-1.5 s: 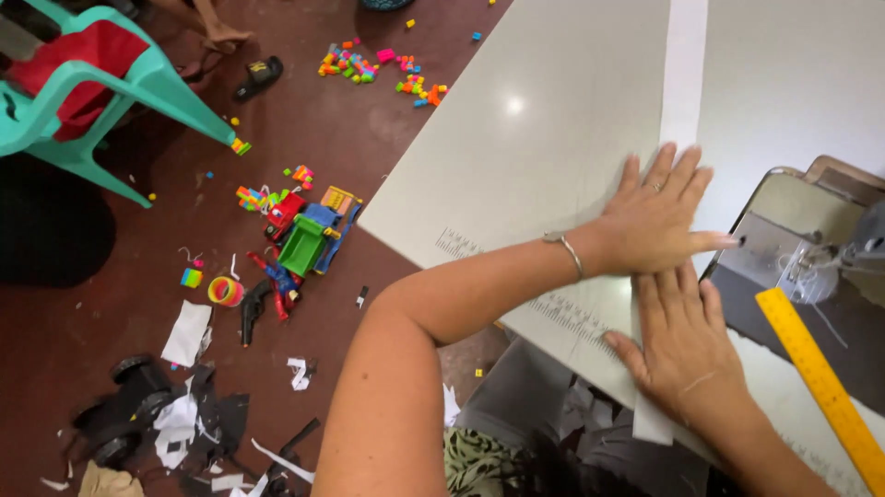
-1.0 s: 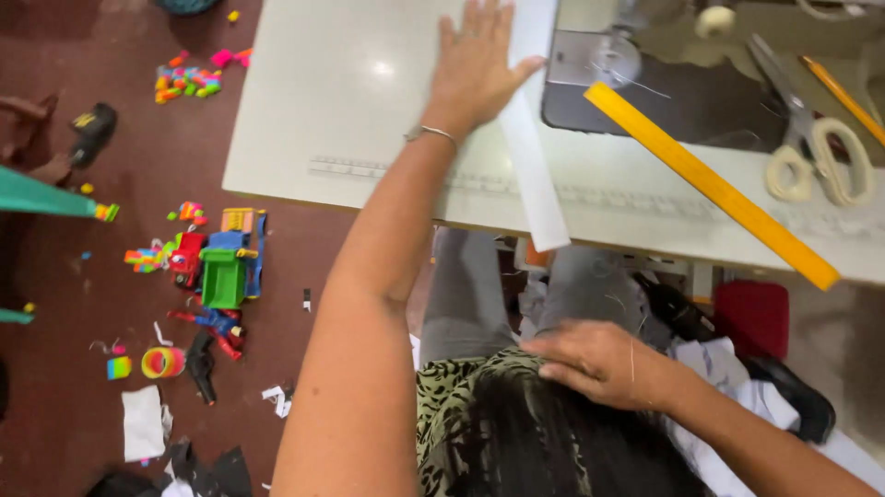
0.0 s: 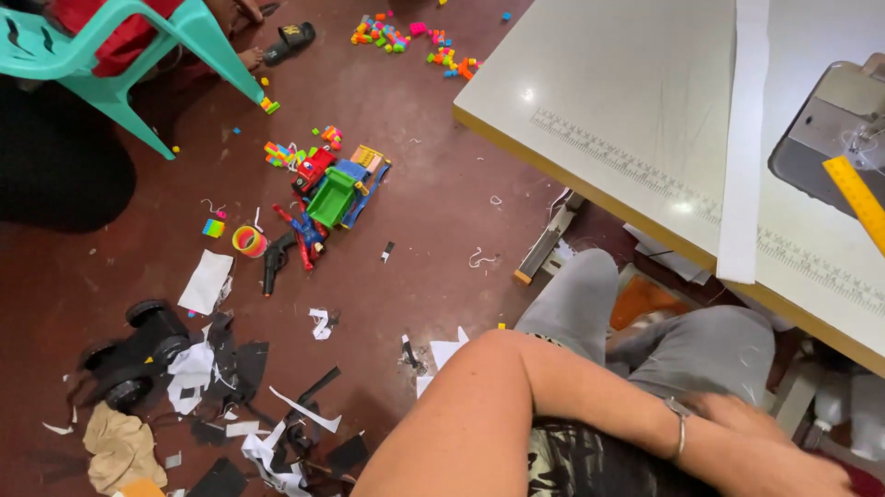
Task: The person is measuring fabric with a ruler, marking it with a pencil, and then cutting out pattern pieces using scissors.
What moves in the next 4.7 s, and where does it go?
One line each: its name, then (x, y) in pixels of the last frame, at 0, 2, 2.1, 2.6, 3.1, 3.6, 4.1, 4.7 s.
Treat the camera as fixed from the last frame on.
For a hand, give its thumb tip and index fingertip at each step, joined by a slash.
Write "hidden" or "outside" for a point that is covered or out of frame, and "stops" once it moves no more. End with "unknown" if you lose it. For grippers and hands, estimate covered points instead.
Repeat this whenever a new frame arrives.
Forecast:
right hand: (720, 445)/(705, 437) (752, 369)/(723, 366) (749, 401)/(718, 393) (741, 470)/(723, 461) outside outside outside outside

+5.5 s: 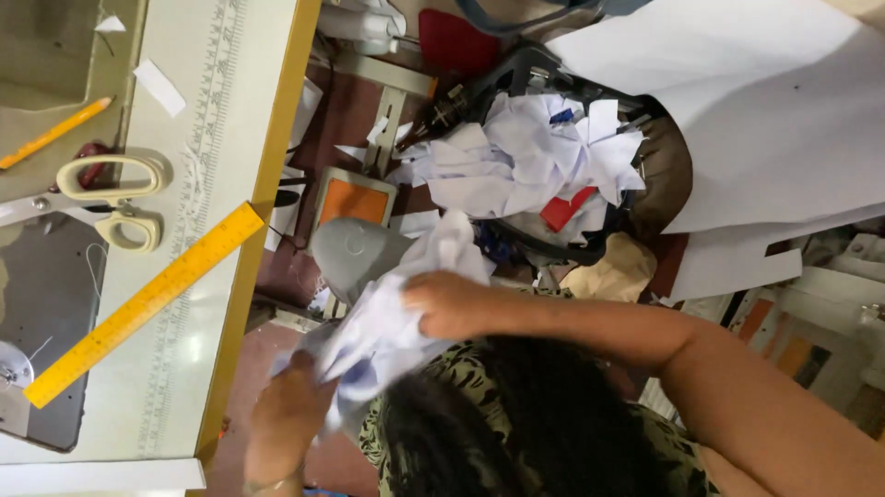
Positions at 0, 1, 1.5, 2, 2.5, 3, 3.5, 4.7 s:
large bundle of white cloth: (422, 283) (442, 213) (430, 211) (393, 220) outside outside outside (337, 28)
red folder: (567, 208) (567, 208) (567, 208) (567, 208) (567, 208) (567, 208) (567, 208) (536, 127)
left hand: (355, 363)/(317, 340) (368, 333)/(376, 312) (435, 330)/(391, 234) (362, 295)/(330, 212) (338, 85)/outside (265, 92)/outside (296, 110)/outside (294, 108)/outside
right hand: (417, 317)/(393, 318) (520, 195)/(524, 200) (456, 287)/(448, 278) (413, 372)/(453, 235) unknown

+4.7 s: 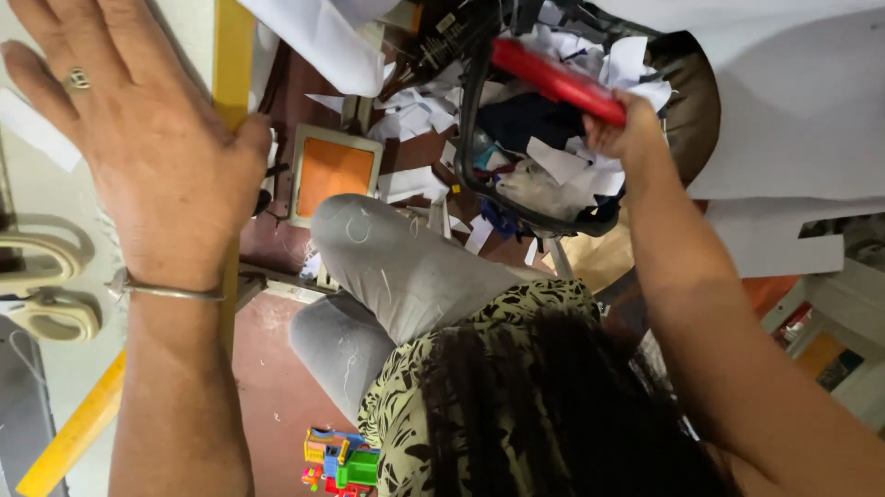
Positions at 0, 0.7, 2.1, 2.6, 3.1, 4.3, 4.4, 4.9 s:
red folder: (557, 81) (556, 165) outside outside stops
left hand: (258, 130)/outside (207, 116)/(141, 12) outside/(21, 411) (144, 438)/(74, 346) (373, 306)/(371, 272) (532, 174)/(545, 135) (521, 176)/(529, 140) (524, 174)/(525, 142)
right hand: (611, 96)/(598, 108) (605, 216)/(605, 213) (161, 437)/(145, 392) (533, 192)/(527, 170) (563, 172)/(611, 163) (492, 168)/(492, 158) (514, 164)/(510, 151) (600, 183)/(623, 184)

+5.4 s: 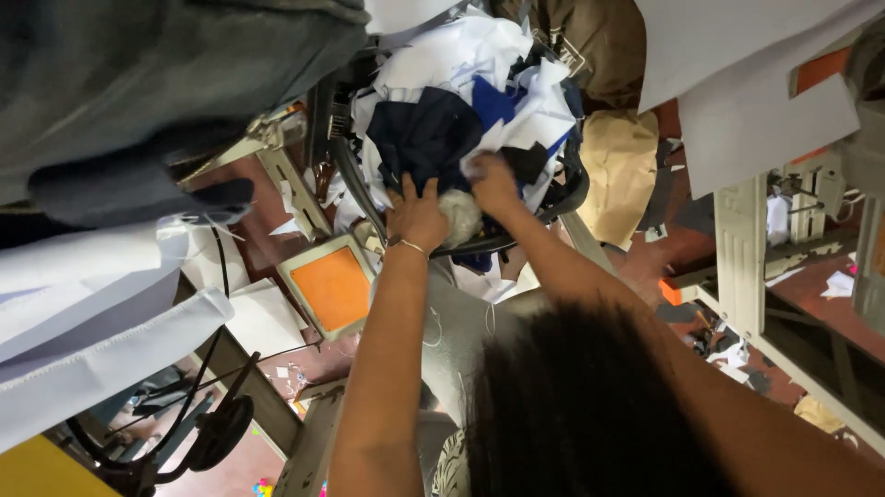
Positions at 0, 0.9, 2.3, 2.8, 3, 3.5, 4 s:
white fabric piece with curved cutout: (528, 121) (506, 153) outside outside outside outside outside
left hand: (439, 215)/(431, 182) (519, 219)/(462, 154) outside outside outside outside outside
right hand: (476, 176)/(476, 161) (499, 146)/(518, 158) outside outside outside outside outside

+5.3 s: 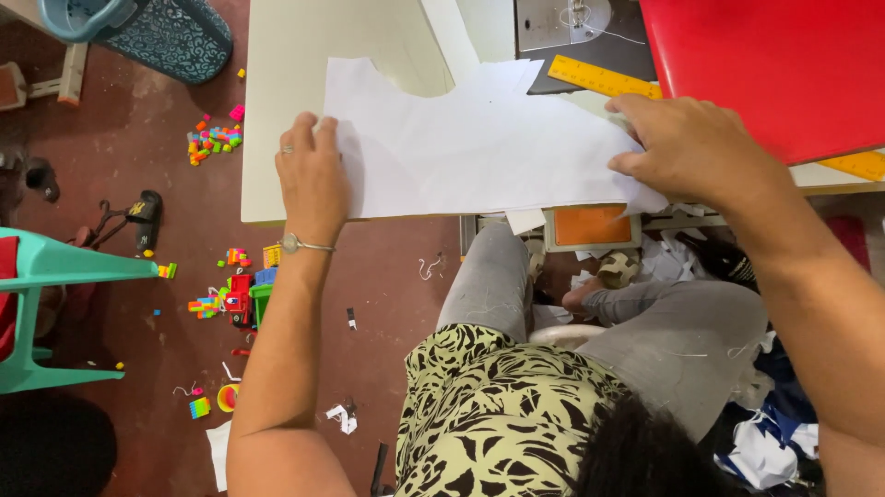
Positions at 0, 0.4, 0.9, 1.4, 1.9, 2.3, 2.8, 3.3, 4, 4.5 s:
yellow ruler: (629, 88) (629, 88) (629, 88) (629, 88) (629, 88) (629, 88) (629, 88) (629, 88) (629, 88) (750, 152)
red folder: (774, 66) (774, 66) (774, 66) (774, 66) (774, 66) (774, 66) (774, 66) (774, 66) (802, 25) (754, 43)
white fabric piece with curved cutout: (477, 149) (453, 143) (410, 124) (450, 137) (462, 143) (471, 143) (454, 141) (411, 107) (397, 95) (398, 108)
left hand: (336, 150)/(336, 124) (551, 222)/(517, 135) (366, 97)/(388, 80) (569, 211)/(545, 110) (406, 177)/(383, 134) (391, 168)/(368, 125) (362, 179)/(348, 153) (389, 107)/(354, 57) (431, 115)/(384, 63) (523, 219)/(490, 205)
right hand: (615, 162)/(611, 110) (579, 132)/(580, 127) (486, 208)/(475, 167) (572, 84)/(574, 52) (592, 154)/(545, 126) (587, 138)/(586, 138) (590, 138)/(564, 108) (659, 143)/(668, 101) (695, 159)/(731, 104) (812, 204)/(812, 160)

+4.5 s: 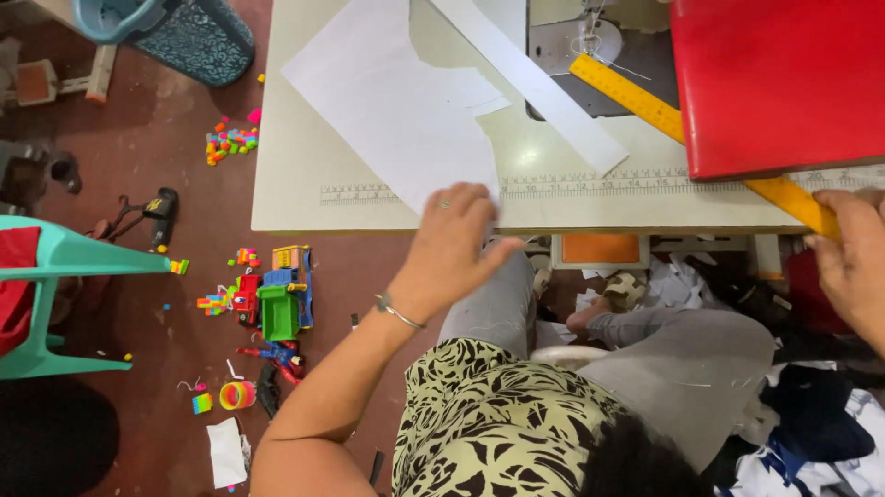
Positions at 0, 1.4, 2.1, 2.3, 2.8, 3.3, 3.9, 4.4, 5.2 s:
yellow ruler: (754, 184) (377, 181) (365, 179) (363, 178) (361, 178) (361, 179) (378, 130) (428, 90) (428, 67)
left hand: (523, 240)/(492, 223) (371, 187)/(372, 168) (357, 179)/(362, 165) (355, 182)/(367, 165) (355, 181)/(365, 167) (354, 180)/(365, 170) (368, 112)/(368, 116) (413, 79)/(423, 92) (436, 57)/(400, 26)
right hand: (819, 237)/(819, 193) (563, 325)/(555, 301) (629, 328)/(627, 313) (627, 323)/(627, 310) (626, 323)/(626, 309) (626, 323)/(627, 308) (606, 320)/(599, 301) (611, 335)/(606, 324) outside

